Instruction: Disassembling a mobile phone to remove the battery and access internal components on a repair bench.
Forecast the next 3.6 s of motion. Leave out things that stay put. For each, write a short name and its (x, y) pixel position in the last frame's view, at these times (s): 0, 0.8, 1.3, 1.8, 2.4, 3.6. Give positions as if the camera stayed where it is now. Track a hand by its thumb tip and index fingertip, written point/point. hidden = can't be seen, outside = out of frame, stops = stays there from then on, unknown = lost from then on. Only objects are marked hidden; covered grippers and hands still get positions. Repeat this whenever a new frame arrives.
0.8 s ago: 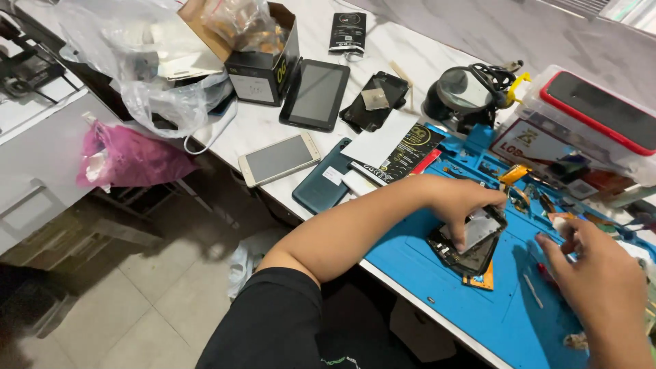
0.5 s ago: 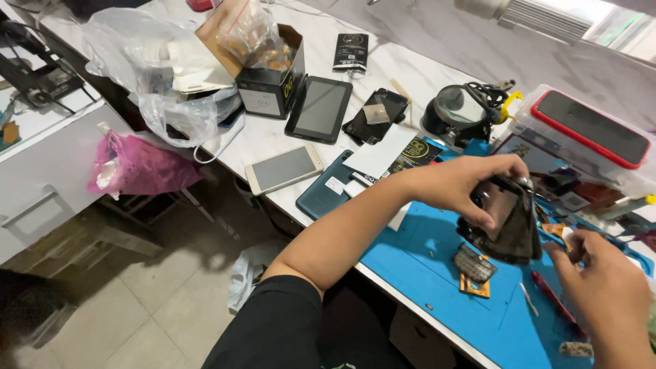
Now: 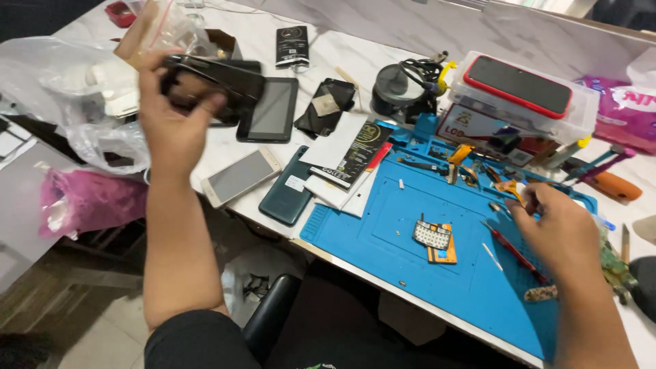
black phone housing: (213, 87) hidden hidden (146, 90) stops
small phone keypad: (432, 235) (432, 235) (432, 235) (439, 233) (429, 234) (451, 229)
flat metal pry tool: (522, 194) (514, 196) (481, 212) (479, 220) (495, 213) (511, 223)
thin white strip: (493, 257) (493, 257) (493, 257) (493, 257) (493, 257) (471, 231)
left hand: (223, 102)/(186, 57) (91, 62)/(82, 34) (180, 111)/(169, 118) (425, 239)/(429, 216) (417, 221)/(424, 223) (469, 243)/(473, 242)
right hand: (512, 205)/(529, 211) (499, 208)/(519, 215) (480, 222)/(484, 221) (476, 229)/(475, 214) (493, 222)/(494, 205) (480, 219)/(481, 216)

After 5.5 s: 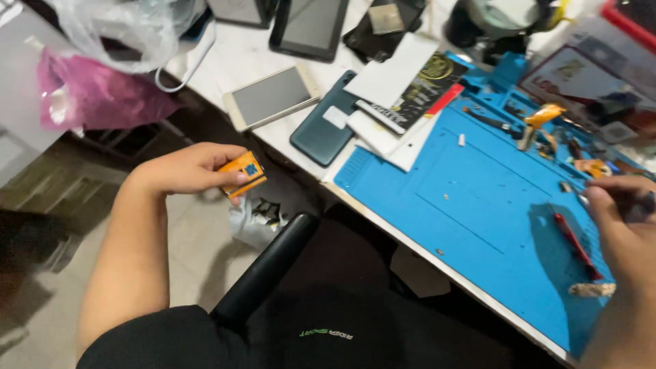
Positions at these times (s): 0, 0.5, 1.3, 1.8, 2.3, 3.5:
orange phone battery: (242, 173) (250, 217) hidden hidden hidden hidden
left hand: (246, 179)/(247, 182) (254, 223)/(250, 221) (274, 228)/(284, 226) (514, 236)/(587, 228) (577, 163)/(641, 156) (565, 183)/(610, 192)

